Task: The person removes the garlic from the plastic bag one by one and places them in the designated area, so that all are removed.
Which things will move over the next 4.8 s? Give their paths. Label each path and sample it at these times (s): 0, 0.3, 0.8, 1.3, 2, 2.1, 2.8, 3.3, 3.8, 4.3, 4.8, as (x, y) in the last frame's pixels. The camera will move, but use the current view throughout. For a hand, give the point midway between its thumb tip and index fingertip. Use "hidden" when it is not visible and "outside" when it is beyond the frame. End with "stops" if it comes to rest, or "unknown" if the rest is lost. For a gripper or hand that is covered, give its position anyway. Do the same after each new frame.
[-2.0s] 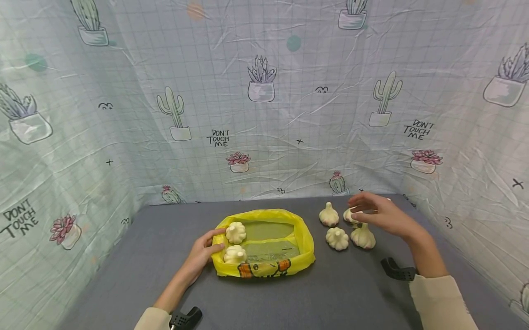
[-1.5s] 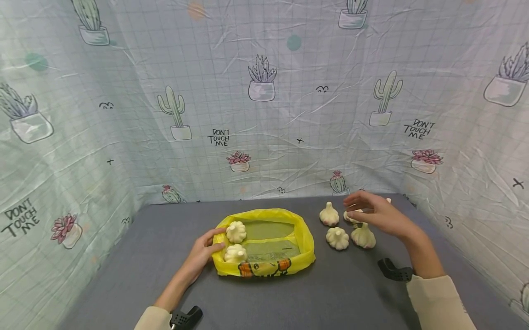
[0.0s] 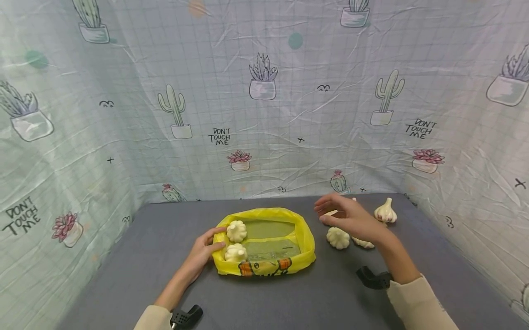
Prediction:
white garlic bulb: (236, 231) (236, 231) (236, 231) (236, 231) (236, 231) (236, 231) (237, 235) (239, 235) (238, 234) (239, 225) (245, 222)
right hand: (316, 213) (293, 215) (253, 214) (235, 220) (231, 231) (231, 233) (232, 234) (232, 235) (229, 237) (230, 227) (236, 224)

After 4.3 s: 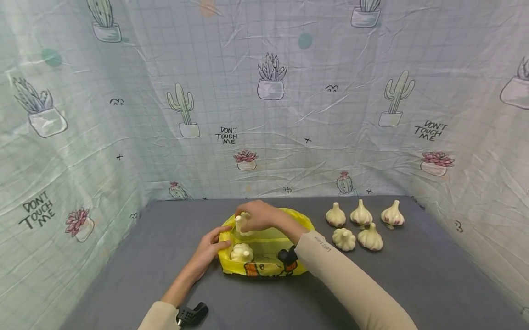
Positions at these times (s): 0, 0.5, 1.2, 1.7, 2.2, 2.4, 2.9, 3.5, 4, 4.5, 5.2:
white garlic bulb: (245, 224) (251, 221) (266, 223) (280, 222) (299, 223) (308, 221) (333, 214) (359, 212) (374, 212) (385, 211) (396, 216)
right hand: (236, 225) (242, 223) (258, 226) (272, 224) (291, 223) (300, 221) (327, 213) (354, 208) (369, 208) (381, 207) (394, 211)

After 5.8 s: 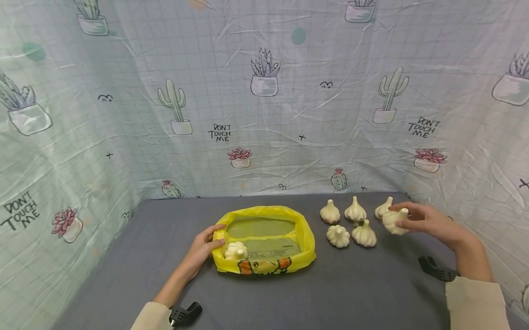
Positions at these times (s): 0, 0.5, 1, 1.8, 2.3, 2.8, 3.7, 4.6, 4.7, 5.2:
white garlic bulb: (395, 222) (397, 228) (398, 232) (397, 235) stops
right hand: (392, 216) (395, 223) (394, 227) stops

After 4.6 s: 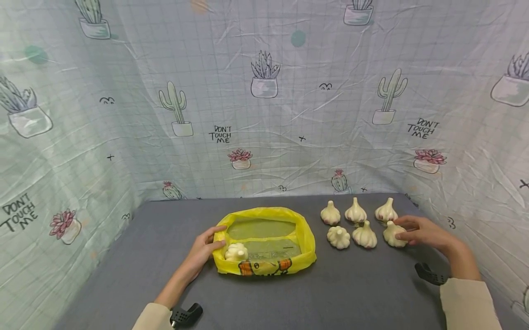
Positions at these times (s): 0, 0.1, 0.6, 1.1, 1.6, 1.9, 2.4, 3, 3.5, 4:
right hand: (393, 231) (393, 231) (394, 231) (398, 229) (396, 223) (393, 220) (386, 217) (382, 215) (375, 213) (368, 212)

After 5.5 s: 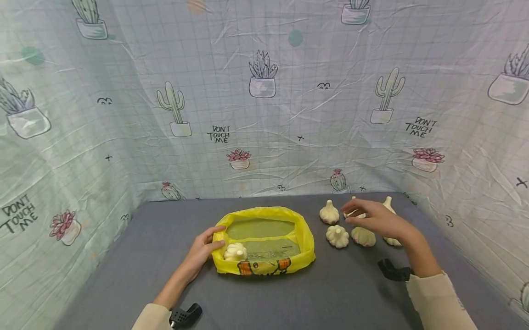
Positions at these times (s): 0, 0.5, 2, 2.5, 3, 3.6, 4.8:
right hand: (343, 217) (339, 219) (330, 223) (328, 224) (324, 225) (298, 224) (239, 236)

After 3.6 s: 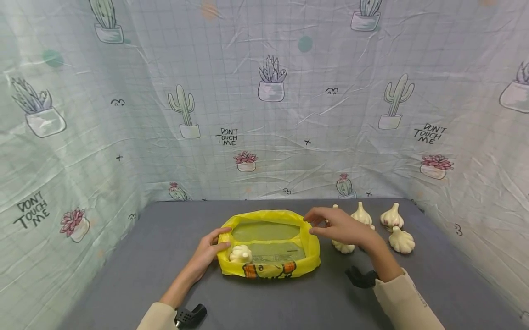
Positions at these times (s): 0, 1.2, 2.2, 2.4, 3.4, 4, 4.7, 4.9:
right hand: (305, 228) (245, 238) (241, 249) (240, 252) (237, 256) (235, 256) stops

